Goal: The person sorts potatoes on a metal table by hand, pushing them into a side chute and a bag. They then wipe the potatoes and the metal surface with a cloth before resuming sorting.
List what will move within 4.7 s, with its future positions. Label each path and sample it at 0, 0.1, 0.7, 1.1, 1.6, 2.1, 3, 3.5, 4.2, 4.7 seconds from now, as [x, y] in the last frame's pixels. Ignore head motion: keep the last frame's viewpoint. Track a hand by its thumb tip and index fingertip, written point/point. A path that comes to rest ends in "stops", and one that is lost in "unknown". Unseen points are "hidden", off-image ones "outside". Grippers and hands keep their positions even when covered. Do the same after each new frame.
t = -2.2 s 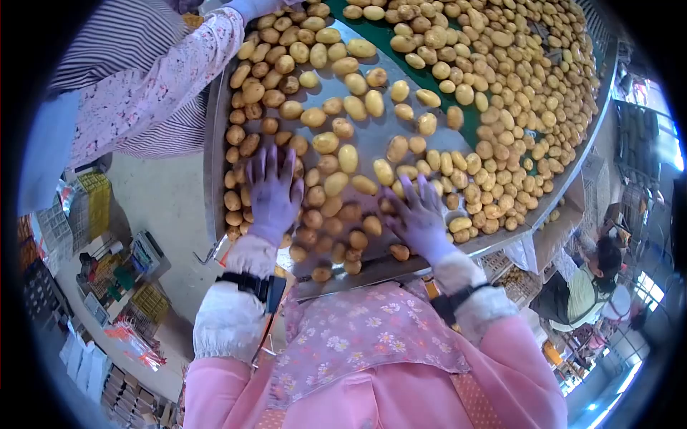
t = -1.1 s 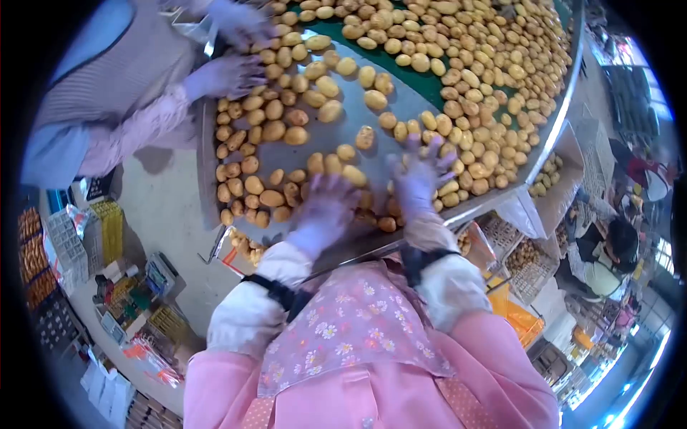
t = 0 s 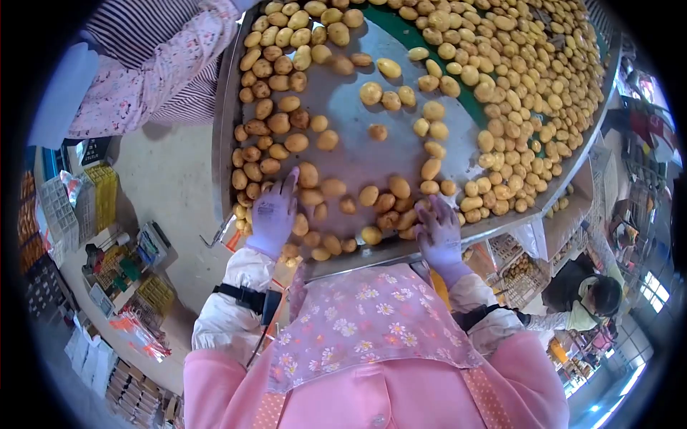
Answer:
metal bag stand with orange-trimmed mesh bag: hidden hidden hidden [250, 354] [250, 354] [264, 337] [272, 327] [268, 319] [255, 257] [250, 259]
left hand: [293, 198]/[298, 167] [296, 189]/[296, 161] [346, 286]/[348, 259] [362, 283]/[362, 259] [283, 352]/[278, 347] [292, 350]/[295, 346] [308, 334]/[309, 332] [309, 303]/[304, 296] [310, 252]/[312, 248] [313, 266]/[314, 257]
right hand: [417, 229]/[415, 209] [415, 233]/[415, 213] [481, 266]/[488, 253] [409, 192]/[431, 165] [297, 265]/[283, 241] [316, 260]/[317, 237] [292, 275]/[294, 264] [295, 278]/[295, 271] [291, 281]/[291, 268] [299, 281]/[302, 274]

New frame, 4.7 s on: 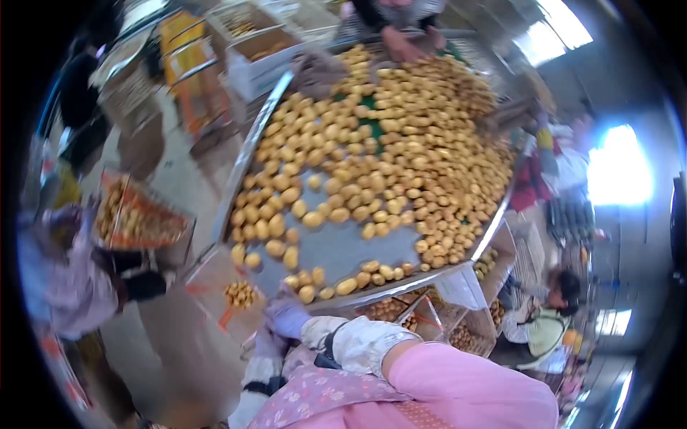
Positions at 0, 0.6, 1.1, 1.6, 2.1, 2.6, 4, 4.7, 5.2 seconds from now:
metal bag stand with orange-trimmed mesh bag: [229, 292] [241, 269] stops
left hand: [279, 321]/[278, 314] [272, 182]/[272, 172] [322, 123]/[316, 111] [298, 234]/[300, 210] [302, 286]/[314, 271] [294, 212]/[305, 200] [325, 275]/[337, 259] [315, 208]/[318, 195] [375, 270]/[377, 259]
right hand: [272, 321]/[274, 317] [455, 186]/[467, 180] [443, 150]/[447, 142] [340, 219]/[343, 196] [344, 231]/[351, 211] [352, 200]/[348, 181] [355, 257]/[361, 239] [359, 223]/[363, 208] [389, 292]/[385, 287]

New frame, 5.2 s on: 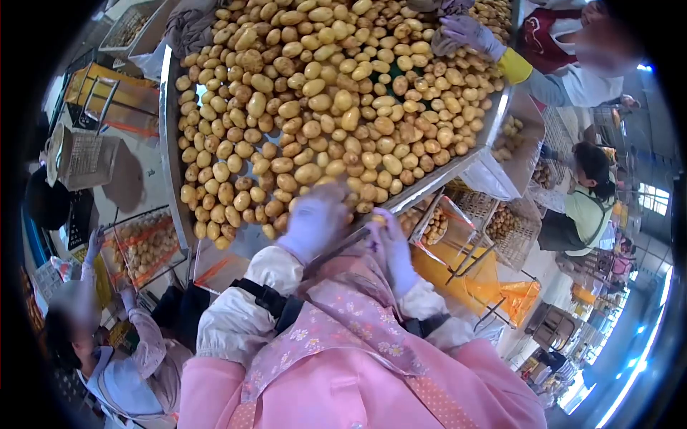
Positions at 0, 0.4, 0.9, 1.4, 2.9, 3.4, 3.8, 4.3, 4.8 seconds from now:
left hand: [342, 210]/[342, 193] [300, 212]/[306, 195] [328, 243]/[328, 218] [246, 223]/[231, 202] [254, 253]/[255, 244] [240, 223]/[239, 206] [273, 216]/[269, 193] [277, 238]/[271, 211] [234, 143]/[225, 125]
right hand: [373, 226]/[371, 217] [389, 190]/[391, 174] [348, 205]/[342, 198] [316, 193]/[316, 162] [300, 212]/[288, 200] [332, 214]/[330, 202] [379, 225]/[381, 210] [305, 204]/[301, 173] [272, 180]/[266, 151]

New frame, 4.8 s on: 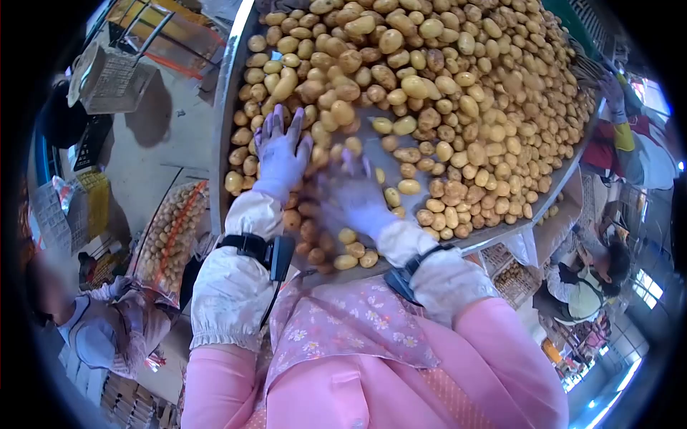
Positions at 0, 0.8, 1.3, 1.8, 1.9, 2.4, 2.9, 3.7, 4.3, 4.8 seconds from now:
left hand: [304, 143]/[299, 116] [271, 161]/[271, 146] [277, 225]/[281, 203] [342, 224]/[343, 209] [361, 229]/[360, 217] [301, 248]/[305, 229] [291, 255]/[296, 233] [325, 260]/[336, 244] [286, 184]/[290, 165] [332, 260]/[348, 242]
right hand: [334, 195]/[336, 162] [346, 142]/[356, 112] [387, 215]/[382, 203] [424, 216]/[426, 200] [408, 231]/[412, 211] [473, 260]/[483, 246] [390, 183]/[391, 150] [387, 228]/[389, 199] [389, 213]/[385, 185] [462, 272]/[467, 262]

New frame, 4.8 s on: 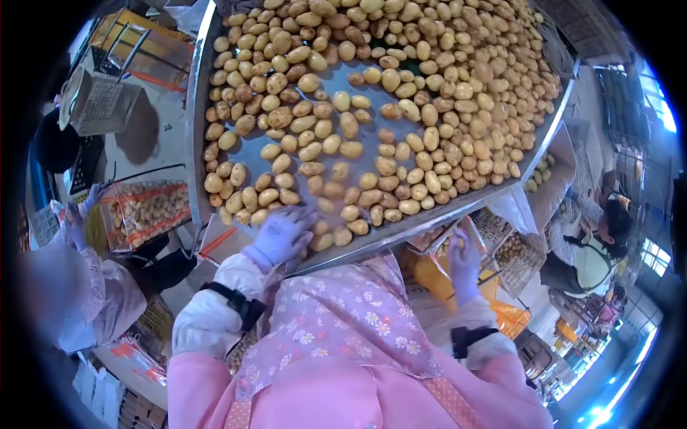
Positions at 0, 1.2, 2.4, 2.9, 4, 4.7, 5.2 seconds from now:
left hand: [310, 236]/[323, 215] [259, 213]/[262, 185] [288, 210]/[290, 187] [390, 245]/[397, 218] [300, 179]/[295, 152] [262, 75]/[253, 53] [277, 234]/[286, 215]
right hand: [452, 239]/[456, 229] [376, 167]/[368, 147] [359, 157]/[364, 149] [412, 214]/[388, 215] [441, 186]/[460, 167] [311, 144]/[309, 108] [375, 186]/[366, 161]

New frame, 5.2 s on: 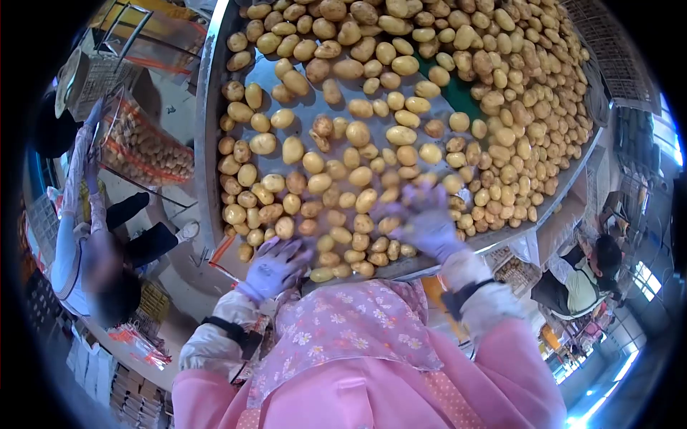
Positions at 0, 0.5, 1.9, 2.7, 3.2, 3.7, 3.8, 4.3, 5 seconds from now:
handful of small potatoes: hidden hidden hidden [445, 266] [473, 310] hidden hidden hidden hidden
left hand: [299, 265]/[309, 247] [318, 174]/[325, 156] [356, 234]/[357, 224] [369, 230]/[369, 219] [460, 325]/[477, 308] [313, 287]/[324, 270] [306, 287]/[313, 268] [279, 118]/[263, 89] [283, 254]/[286, 231]
right hand: [401, 223]/[395, 195] [377, 174]/[377, 144] [338, 173]/[334, 156] [458, 246]/[444, 247] [486, 299]/[477, 288] [351, 228]/[349, 204] [355, 236]/[341, 222] [282, 86]/[276, 59] [432, 156]/[444, 130]

